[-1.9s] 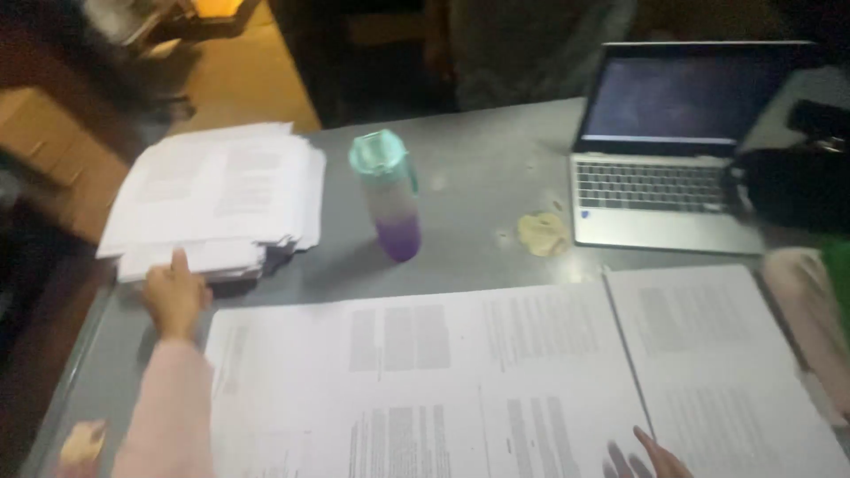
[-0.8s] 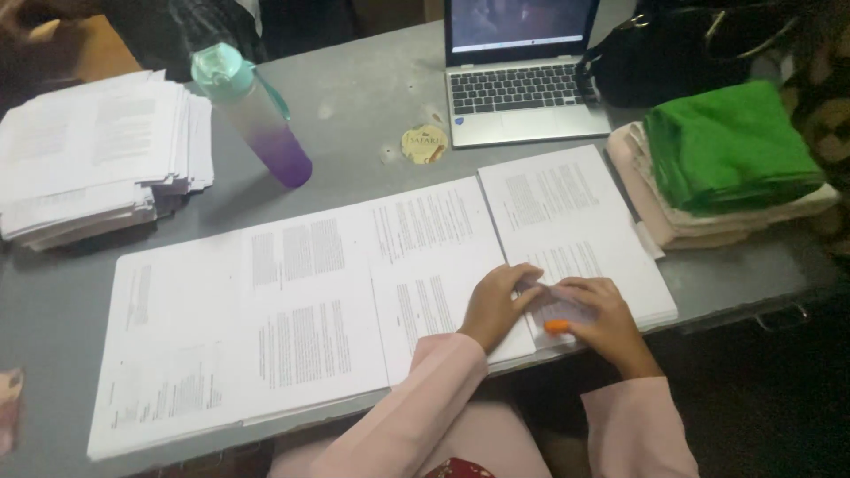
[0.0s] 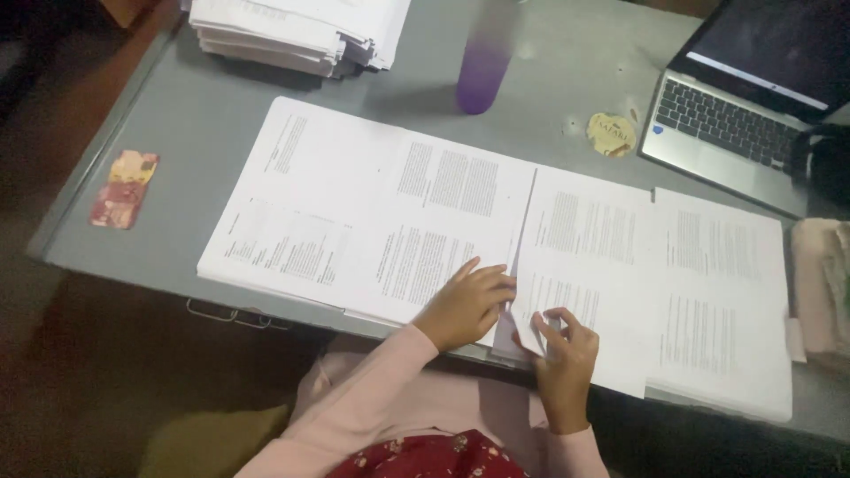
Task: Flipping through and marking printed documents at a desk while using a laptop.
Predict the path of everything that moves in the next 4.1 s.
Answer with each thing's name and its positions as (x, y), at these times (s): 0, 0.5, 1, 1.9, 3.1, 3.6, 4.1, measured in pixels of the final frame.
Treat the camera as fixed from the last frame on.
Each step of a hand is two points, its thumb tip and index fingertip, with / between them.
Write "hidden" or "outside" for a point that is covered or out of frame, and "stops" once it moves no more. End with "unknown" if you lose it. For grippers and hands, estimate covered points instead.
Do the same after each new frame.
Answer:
bunch of printed sheets: (584, 279) (587, 287) (456, 229) (458, 209) (372, 157) (463, 288) (504, 292)
left hand: (496, 306)/(515, 300) (504, 312)/(507, 258) (344, 288)/(362, 264) (264, 221)/(265, 196) (237, 254)/(237, 191) (302, 309)/(333, 287) (395, 296)/(398, 289)
right hand: (518, 337)/(532, 318) (555, 329)/(555, 318) (374, 298)/(379, 276) (364, 269)/(376, 257) (312, 245)/(265, 224) (524, 332)/(549, 298) (585, 359)/(581, 377)

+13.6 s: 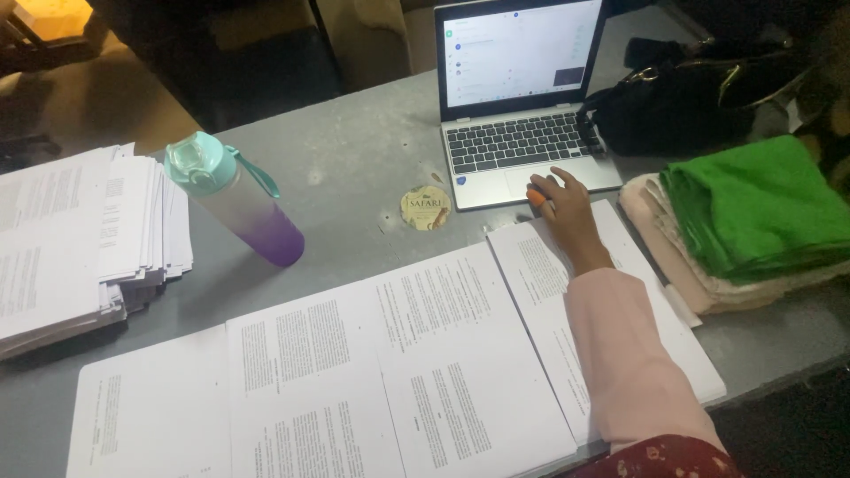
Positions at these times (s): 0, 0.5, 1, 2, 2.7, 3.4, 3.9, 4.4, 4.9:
bunch of printed sheets: (584, 312) (584, 312) (584, 312) (604, 327) (529, 358) (449, 400) (337, 452) (273, 454) (271, 452)
right hand: (535, 193)/(532, 179) (540, 185)/(544, 169) (652, 279)/(642, 264) (590, 397)/(575, 385) (534, 448)/(525, 439) outside/(423, 452) outside outside outside

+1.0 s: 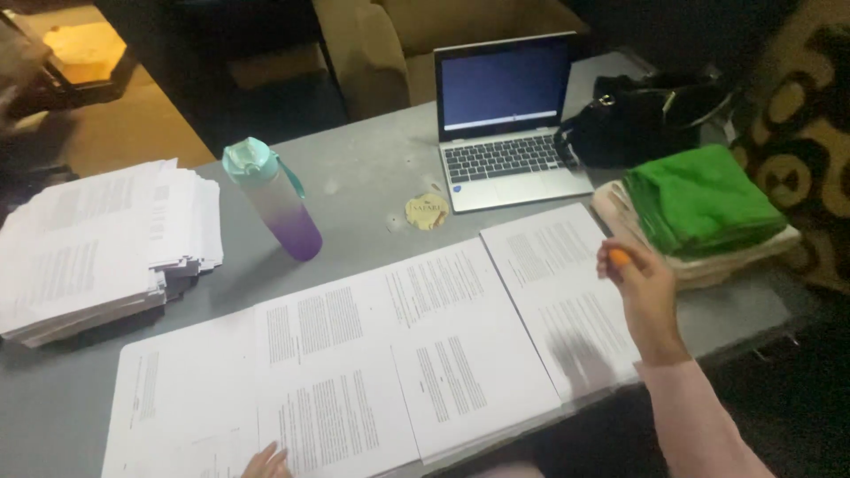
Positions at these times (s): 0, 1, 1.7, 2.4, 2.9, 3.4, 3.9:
bunch of printed sheets: (564, 295) (578, 308) (512, 320) (446, 365) (354, 388) (291, 414) (289, 411)
left hand: outside/(295, 447) (540, 368)/(544, 354) (418, 416)/(423, 401) (403, 421)/(402, 411) outside/(282, 458) outside outside/(244, 474)
right hand: (611, 259)/(602, 247) (570, 374)/(556, 363) (518, 401)/(511, 392) (437, 442)/(423, 416) (363, 471)/(363, 443) outside/(267, 473) outside/(265, 472)

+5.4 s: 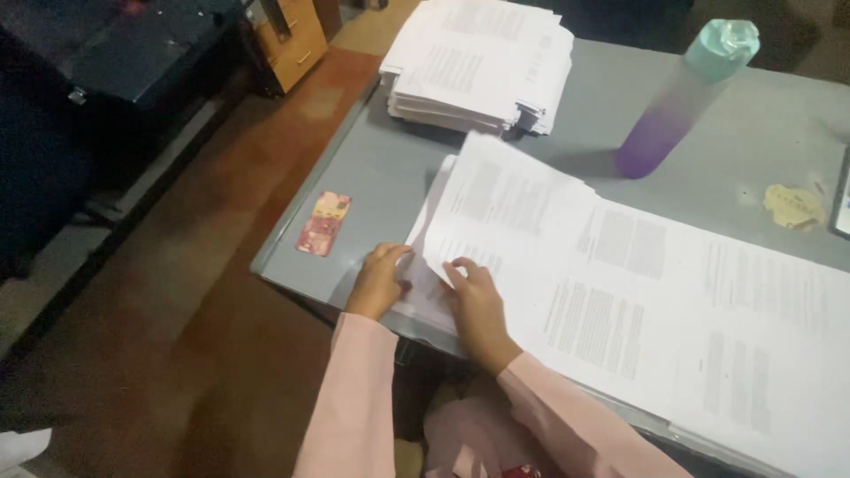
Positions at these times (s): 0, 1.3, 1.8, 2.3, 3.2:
bunch of printed sheets: (502, 239) (510, 236) (573, 246) (554, 306) (775, 409)
left hand: (406, 287)/(410, 252) (505, 313)/(481, 295) (467, 280)/(472, 272) (416, 326)/(410, 327) (630, 369)/(628, 365)
right hand: (445, 287)/(445, 269) (516, 254)/(481, 255) unknown

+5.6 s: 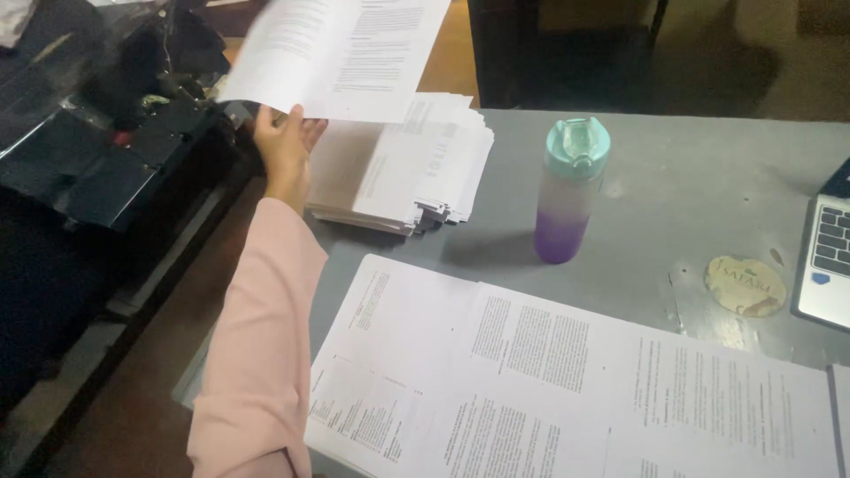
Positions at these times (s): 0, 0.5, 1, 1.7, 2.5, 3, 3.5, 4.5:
bunch of printed sheets: (339, 46) (383, 143) (385, 158) stops
bunch of printed sheets: (841, 425) (841, 425) (841, 425) outside outside outside (631, 444) (505, 417)
left hand: (298, 103)/(272, 94) (354, 173)/(333, 178) (367, 200)/(367, 205) outside outside outside outside/(464, 463) outside/(396, 433)

